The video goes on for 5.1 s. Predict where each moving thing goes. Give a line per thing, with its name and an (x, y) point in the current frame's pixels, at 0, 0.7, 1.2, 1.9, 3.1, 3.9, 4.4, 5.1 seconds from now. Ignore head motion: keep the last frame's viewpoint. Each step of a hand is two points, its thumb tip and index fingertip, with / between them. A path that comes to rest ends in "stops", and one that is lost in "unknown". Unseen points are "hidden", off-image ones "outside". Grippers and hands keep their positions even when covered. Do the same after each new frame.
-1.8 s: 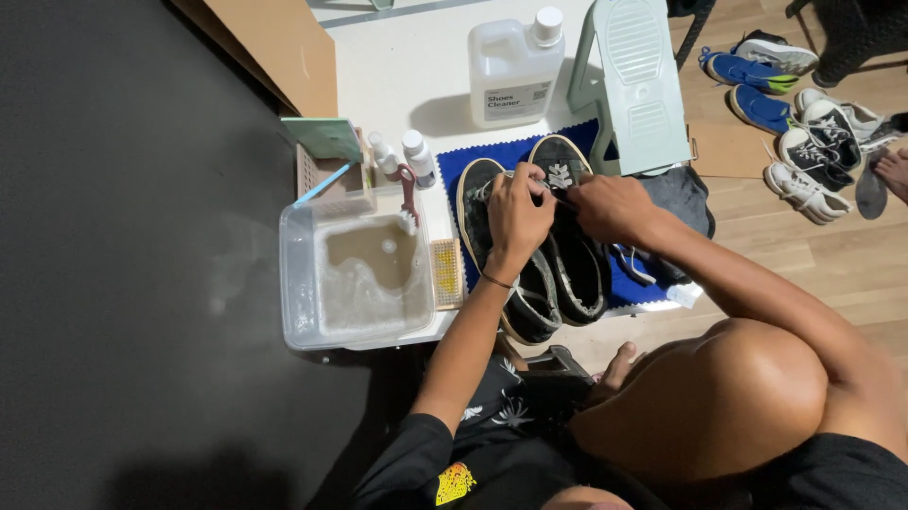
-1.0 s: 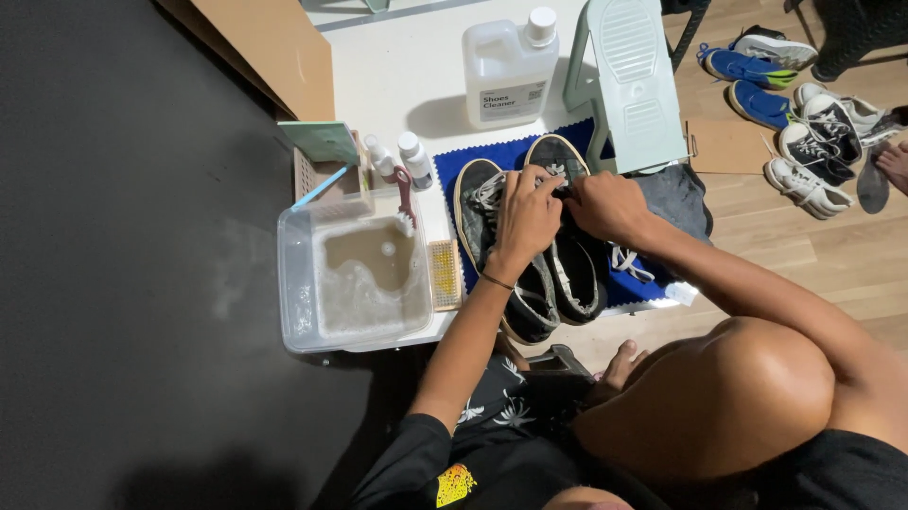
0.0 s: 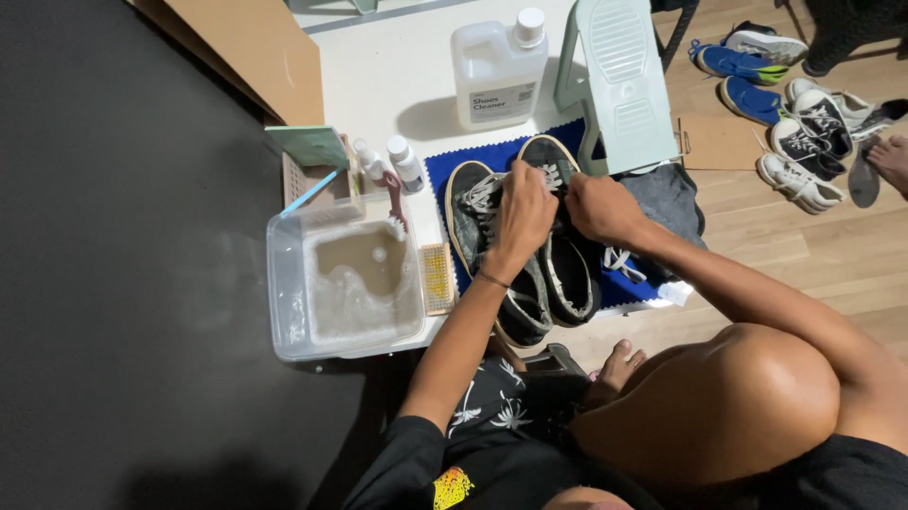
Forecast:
left hand: (545, 191)/(538, 188) (548, 179)/(545, 188) (556, 190)/(551, 182) (559, 173)/(561, 156) (554, 188)/(540, 187) (549, 188)/(539, 186) (536, 165)/(529, 155) (524, 167)/(518, 168)

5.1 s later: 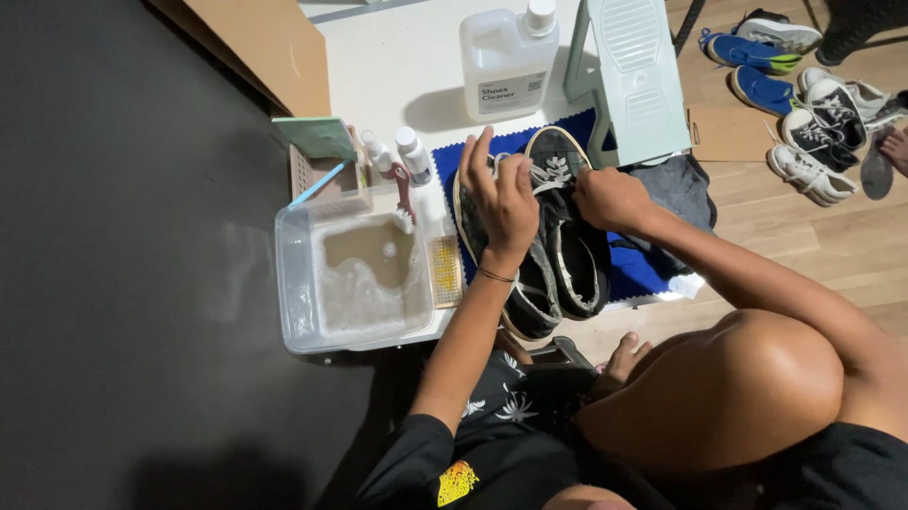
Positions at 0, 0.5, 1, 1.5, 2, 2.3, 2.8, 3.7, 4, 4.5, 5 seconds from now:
left hand: (531, 160)/(525, 161) (557, 172)/(542, 178) (546, 158)/(532, 155) (539, 158)/(529, 151) (539, 159)/(530, 152) (540, 159)/(531, 152) (536, 157)/(529, 150) (531, 158)/(524, 152) (554, 171)/(556, 167) (565, 177)/(545, 206) (550, 194)/(540, 195)
right hand: (576, 191)/(591, 192) (575, 190)/(590, 194) (577, 199)/(586, 196) (578, 214)/(566, 197) (577, 221)/(569, 204) (588, 208)/(571, 187) (593, 214)/(570, 201) (591, 214)/(586, 219) (579, 194)/(562, 186) (572, 193)/(565, 176) (569, 188)/(568, 183)

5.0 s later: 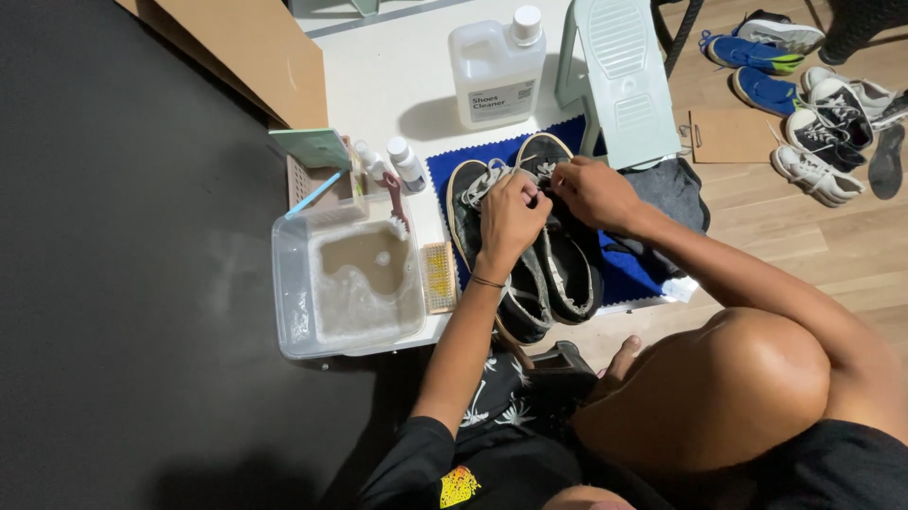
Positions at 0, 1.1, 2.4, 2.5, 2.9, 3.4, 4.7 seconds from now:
white shoelace: (543, 174) (540, 176) (542, 176) (541, 177) (547, 183) (543, 178) (554, 196)
right hand: (561, 188)/(559, 184) (562, 194)/(563, 200) (565, 197)/(565, 192) (554, 196)/(554, 193) (590, 230)/(596, 243) (559, 196)/(559, 197) (582, 214)/(592, 220)

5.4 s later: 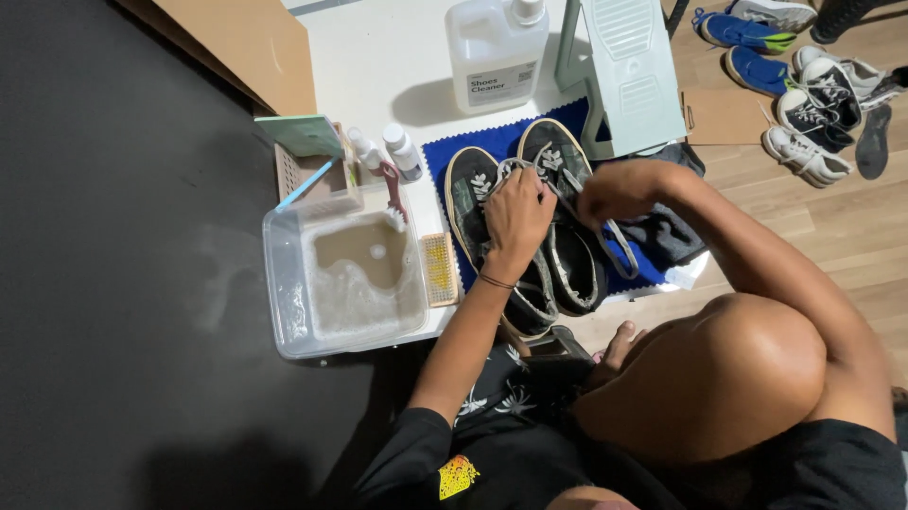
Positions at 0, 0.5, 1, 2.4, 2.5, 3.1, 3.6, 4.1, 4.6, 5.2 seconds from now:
left hand: (539, 187)/(535, 194) (541, 187)/(535, 193) (550, 191)/(545, 197) (548, 189)/(541, 197) (552, 189)/(542, 197) (553, 197)/(546, 167) (552, 199)/(540, 148) (551, 199)/(539, 150) (553, 197)/(541, 151) (580, 183)/(562, 199)
right hand: (599, 222)/(600, 232) (562, 186)/(561, 187) (586, 203)/(589, 208) (584, 212)/(593, 207) (584, 210)/(596, 209) (565, 188)/(566, 192) (555, 187)/(557, 184) (561, 182)/(560, 188) (562, 172)/(564, 181) (600, 155)/(599, 166)

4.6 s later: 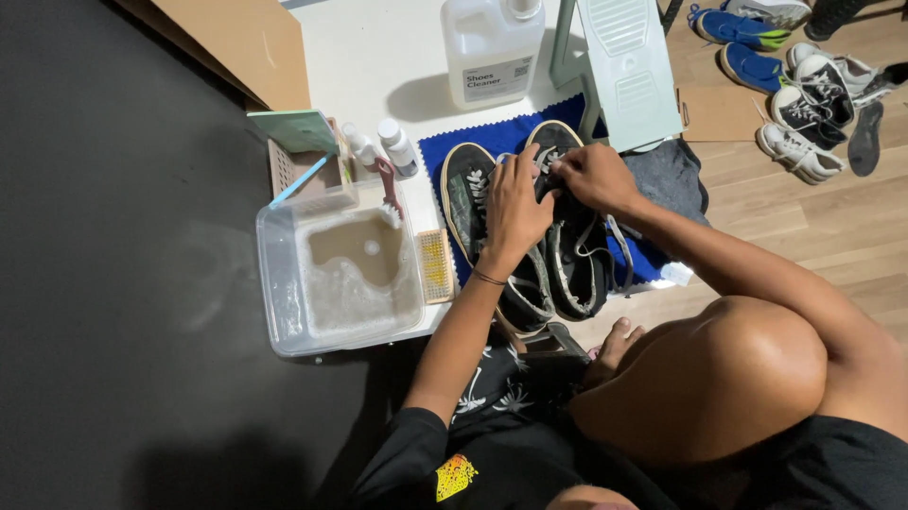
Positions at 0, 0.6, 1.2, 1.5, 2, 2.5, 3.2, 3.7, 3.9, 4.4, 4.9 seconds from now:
left hand: (549, 194)/(537, 147) (576, 179)/(558, 196) (550, 184)/(534, 196) (540, 191)/(547, 171) (535, 187)/(550, 168) (544, 177)/(549, 168) (543, 163)/(546, 160) (523, 153)/(522, 164) (542, 157)/(533, 135) (527, 155)/(531, 158) (541, 171)/(536, 174)
right hand: (558, 169)/(560, 178) (596, 151)/(595, 162) (566, 182)/(579, 178) (560, 178)/(572, 171) (561, 181)/(574, 173) (564, 177)/(573, 174) stops

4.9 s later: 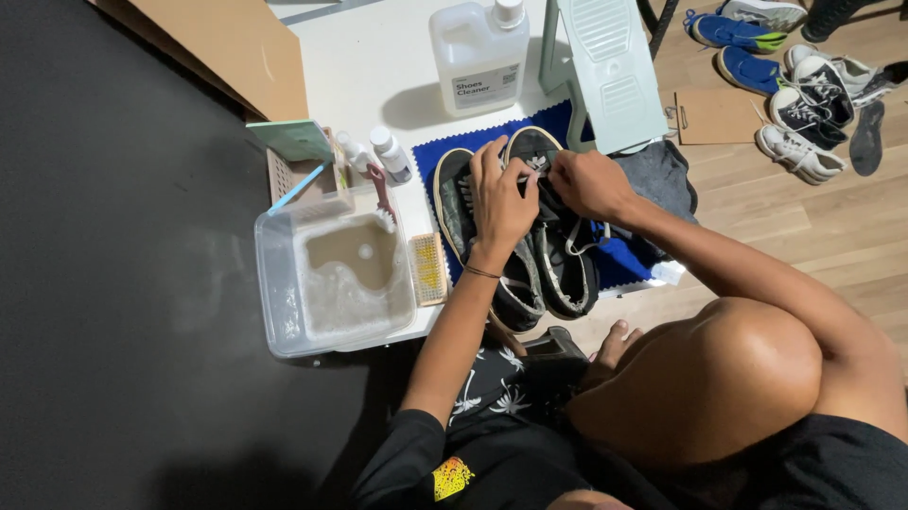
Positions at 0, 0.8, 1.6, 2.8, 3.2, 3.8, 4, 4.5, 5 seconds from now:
left hand: (532, 174)/(527, 176) (542, 176)/(530, 170) (543, 171)/(528, 157) (532, 160)/(536, 164) (537, 176)/(559, 171) (534, 182)/(528, 190) (542, 188)/(527, 188) (529, 180)/(526, 185) (505, 159)/(507, 182)

